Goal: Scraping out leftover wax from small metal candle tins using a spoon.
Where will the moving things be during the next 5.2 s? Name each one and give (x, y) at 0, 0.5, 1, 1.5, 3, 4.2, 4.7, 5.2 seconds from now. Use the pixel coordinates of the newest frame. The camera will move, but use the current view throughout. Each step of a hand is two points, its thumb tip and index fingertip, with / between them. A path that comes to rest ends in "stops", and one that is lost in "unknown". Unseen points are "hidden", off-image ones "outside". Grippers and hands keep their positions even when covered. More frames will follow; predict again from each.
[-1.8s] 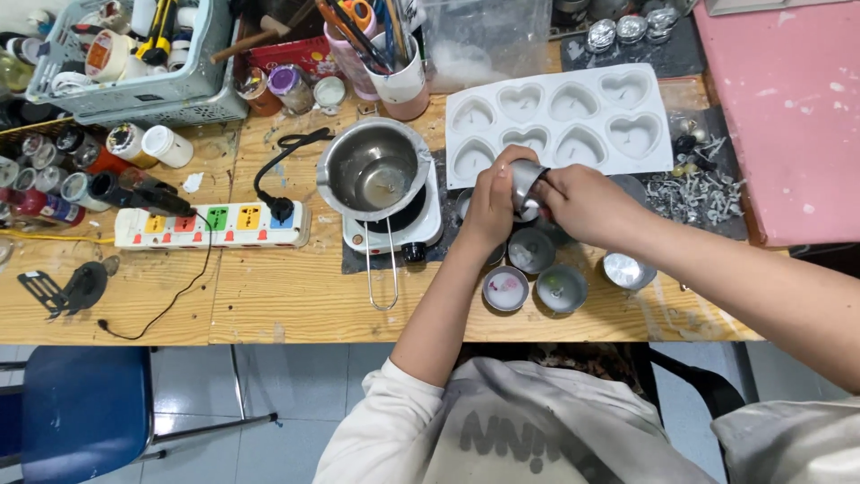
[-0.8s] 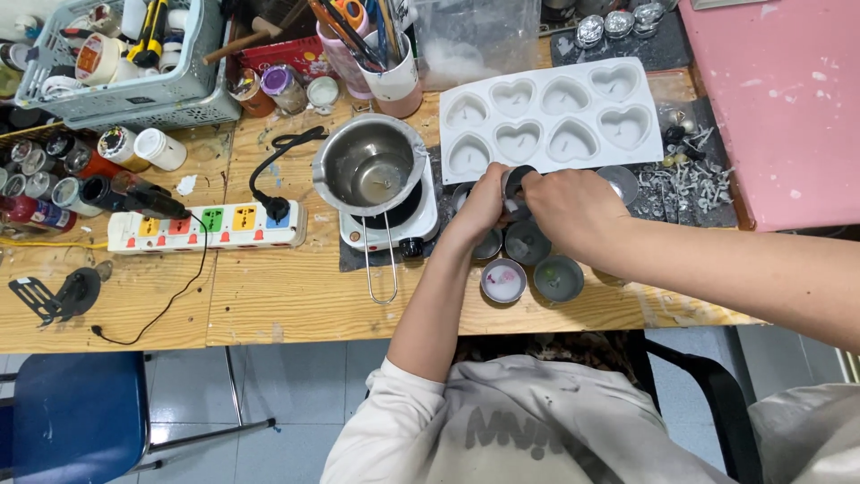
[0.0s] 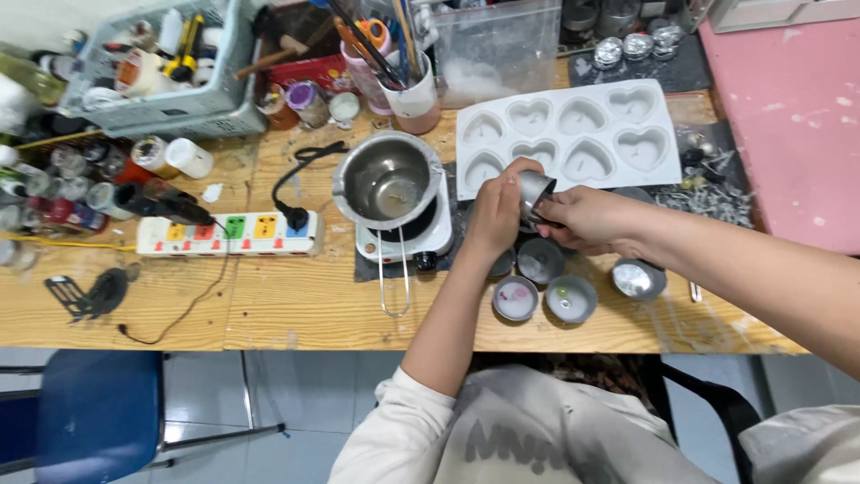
metal spoon: (548, 202) (540, 175) (420, 142) (412, 144) (522, 169) hidden hidden hidden
small metal candle tin with white wax: (535, 194) (509, 181) (523, 193) (525, 195) (508, 186) (503, 190) (509, 201) (531, 213)
left hand: (512, 172)/(537, 175) (477, 165)/(514, 167) (479, 168)/(516, 182) (492, 168)/(518, 176) (472, 168)/(513, 166) (471, 179)/(505, 173) (486, 192)/(509, 177) (516, 209)/(531, 186)
right hand: (538, 206)/(547, 234) (531, 168)/(547, 205) (411, 158)/(454, 150) (403, 165)/(441, 142) (554, 181)/(538, 159) (541, 192)/(542, 185) (544, 206)/(546, 202) (555, 228)/(562, 230)

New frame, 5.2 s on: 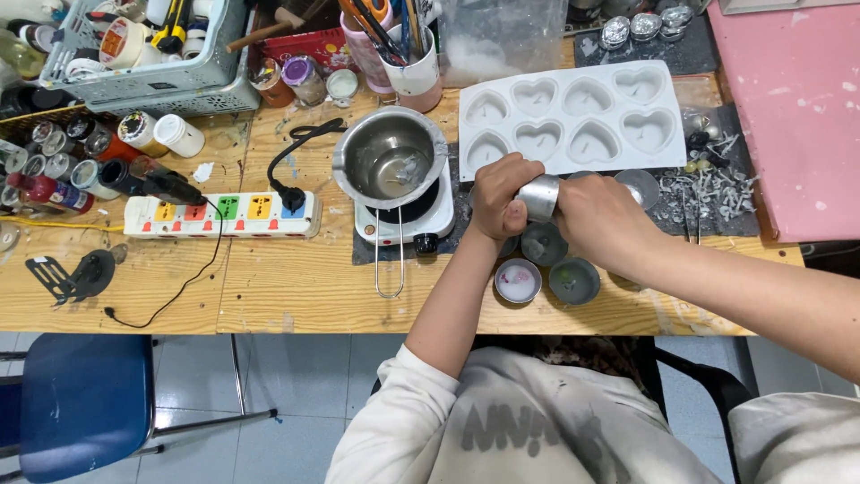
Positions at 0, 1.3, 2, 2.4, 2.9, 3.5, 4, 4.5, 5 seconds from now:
metal spoon: hidden (412, 118) (525, 135) (518, 143) (541, 157) (548, 180) (553, 197) (586, 213) (520, 146)
small metal candle tin with white wax: (539, 196) (510, 167) (509, 159) (515, 165) (533, 177) (532, 183) (533, 182) (533, 186) (511, 169)
left hand: (524, 192)/(538, 169) (469, 141)/(506, 157) (471, 142)/(515, 133) (492, 141)/(522, 176) (511, 154)/(532, 166) (514, 161)/(533, 164) (515, 168)/(540, 164) (514, 181)/(541, 162) (494, 151)/(517, 148)
right hand: (561, 212)/(568, 214) (397, 140)/(402, 105) (562, 134)/(565, 122) (552, 165)/(550, 158) (569, 179)/(559, 168) (550, 190)/(549, 192) (543, 191)/(540, 212) (549, 192)/(545, 211) (482, 122)/(515, 159)

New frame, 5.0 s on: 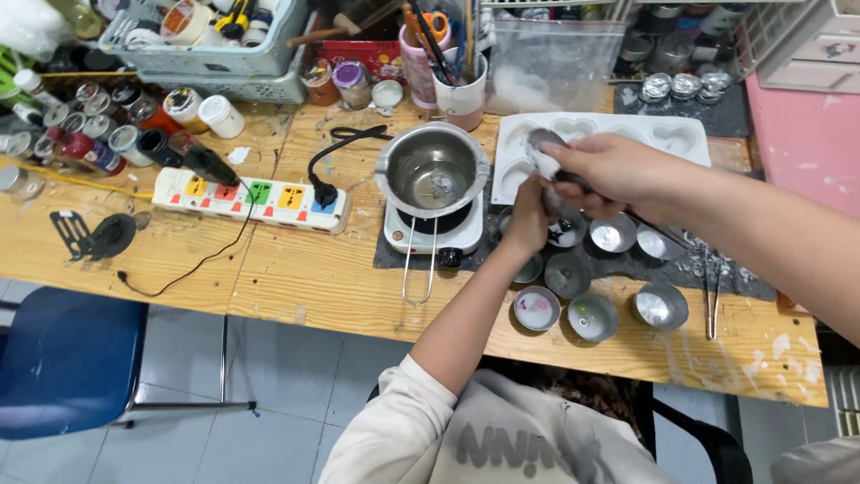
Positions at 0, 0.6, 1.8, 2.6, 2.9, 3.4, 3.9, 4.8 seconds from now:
metal spoon: (578, 177) (473, 137) (568, 174) (568, 180) (577, 187) (590, 196) (646, 282) (569, 187)
small metal candle tin with white wax: (551, 199) (566, 198) (554, 183) (557, 195) (564, 201) (571, 212) (571, 214) (543, 195)
left hand: (538, 179)/(559, 180) (527, 162)/(566, 205) (518, 165)/(555, 157) (539, 163)/(546, 211) (552, 170)/(568, 202) (558, 176)/(586, 194) (567, 180)/(583, 207) (517, 168)/(544, 197)
right hand: (545, 149)/(570, 189) (470, 160)/(495, 129) (613, 183)/(601, 169) (597, 198)/(594, 185) (599, 212)/(596, 204) (593, 225)/(588, 224) (576, 220)/(584, 244) (512, 143)/(534, 182)

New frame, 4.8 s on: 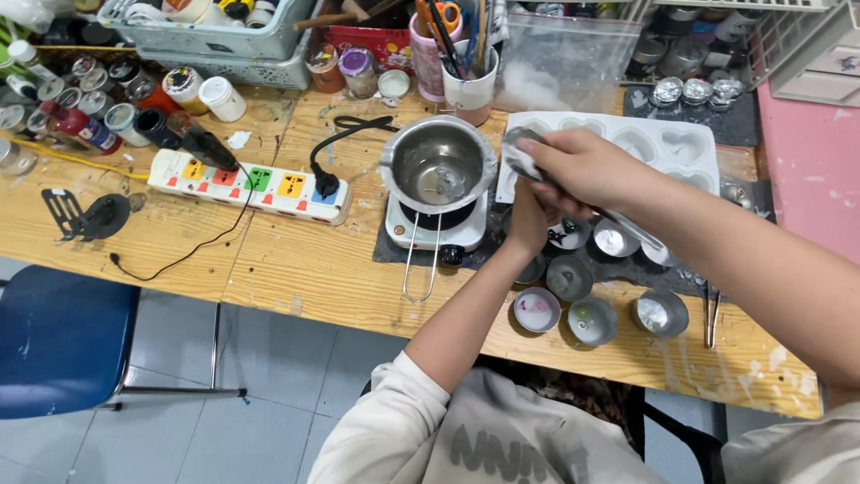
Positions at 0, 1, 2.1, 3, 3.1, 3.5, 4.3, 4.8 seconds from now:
metal spoon: (578, 192) (471, 138) (578, 171) (592, 204) (590, 205) (661, 294) (634, 217) (477, 133)
small metal candle tin with white wax: (548, 199) (564, 199) (561, 182) (581, 211) (581, 209) (589, 211) (576, 190) (581, 204)
left hand: (524, 170)/(549, 200) (534, 163)/(566, 192) (542, 163)/(580, 173) (566, 174)/(592, 202) (568, 173)/(593, 202) (578, 178)/(600, 196) (544, 177)/(578, 175) (550, 177)/(580, 200)
right hand: (522, 145)/(542, 186) (474, 159)/(497, 122) (622, 191)/(607, 167) (608, 228)/(601, 222) (595, 221)/(595, 226) (590, 220)/(592, 244) (598, 171)/(596, 202) (467, 168)/(487, 118)

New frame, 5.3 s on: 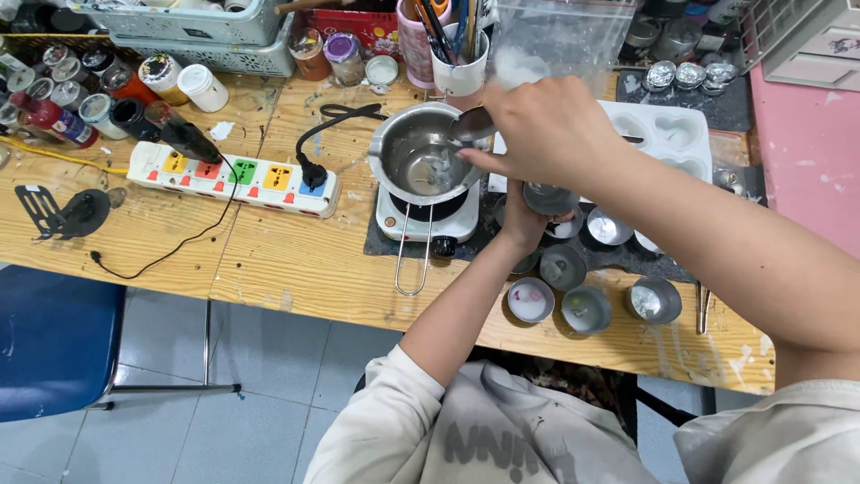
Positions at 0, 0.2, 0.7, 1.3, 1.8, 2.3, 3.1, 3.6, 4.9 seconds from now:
metal spoon: (477, 122) (515, 110) (646, 177) (636, 250) (656, 246) (646, 257) (702, 255) (720, 258) (662, 263)
small metal candle tin with white wax: (550, 195) (553, 186) (580, 198) (606, 265) stops
left hand: (528, 164)/(556, 170) (525, 164)/(563, 185) (552, 163)/(583, 176) (603, 243)/(588, 241) (595, 249)/(601, 236) (619, 251)/(616, 242) (469, 149)/(467, 137) (551, 265)/(551, 249) (409, 160)/(419, 156)
right hand: (466, 159)/(487, 106) (524, 138)/(542, 104) (615, 199)/(630, 190) (633, 272)/(648, 260) (644, 261)/(655, 243) (632, 270)/(646, 255) (676, 263)/(689, 253) (719, 278)/(739, 248) (665, 280)/(671, 253)

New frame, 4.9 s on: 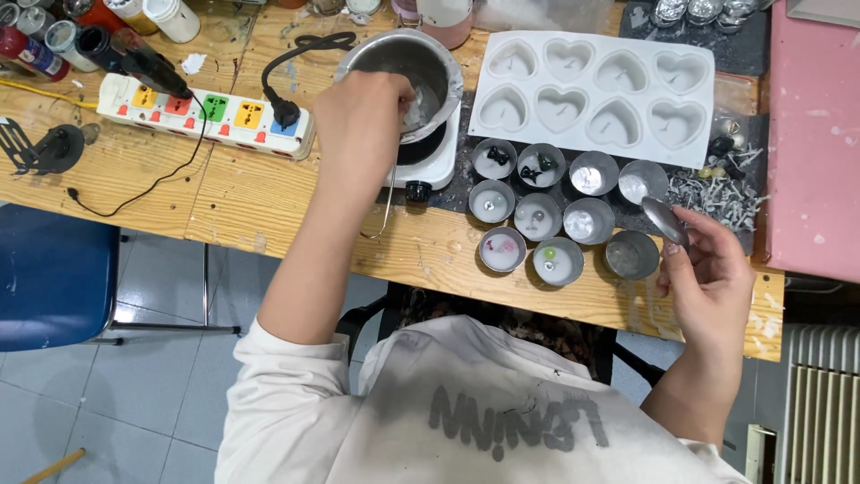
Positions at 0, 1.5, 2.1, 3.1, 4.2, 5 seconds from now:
metal spoon: (666, 223) (576, 158) (577, 152) (616, 138) (572, 206) (573, 201)
small metal candle tin with black bits: (540, 165) (540, 165) (540, 165) (584, 146) (583, 161) (581, 159)
left hand: (394, 102)/(405, 98) (539, 172)/(540, 165) (529, 165)/(541, 129) (521, 164)/(555, 123) (568, 119)/(600, 139) (570, 123)/(598, 140)
right hand: (668, 242)/(678, 213) (583, 172)/(590, 162) (583, 168)/(593, 158) (609, 147)/(613, 145) (574, 183)/(580, 154) (589, 185)/(580, 154)

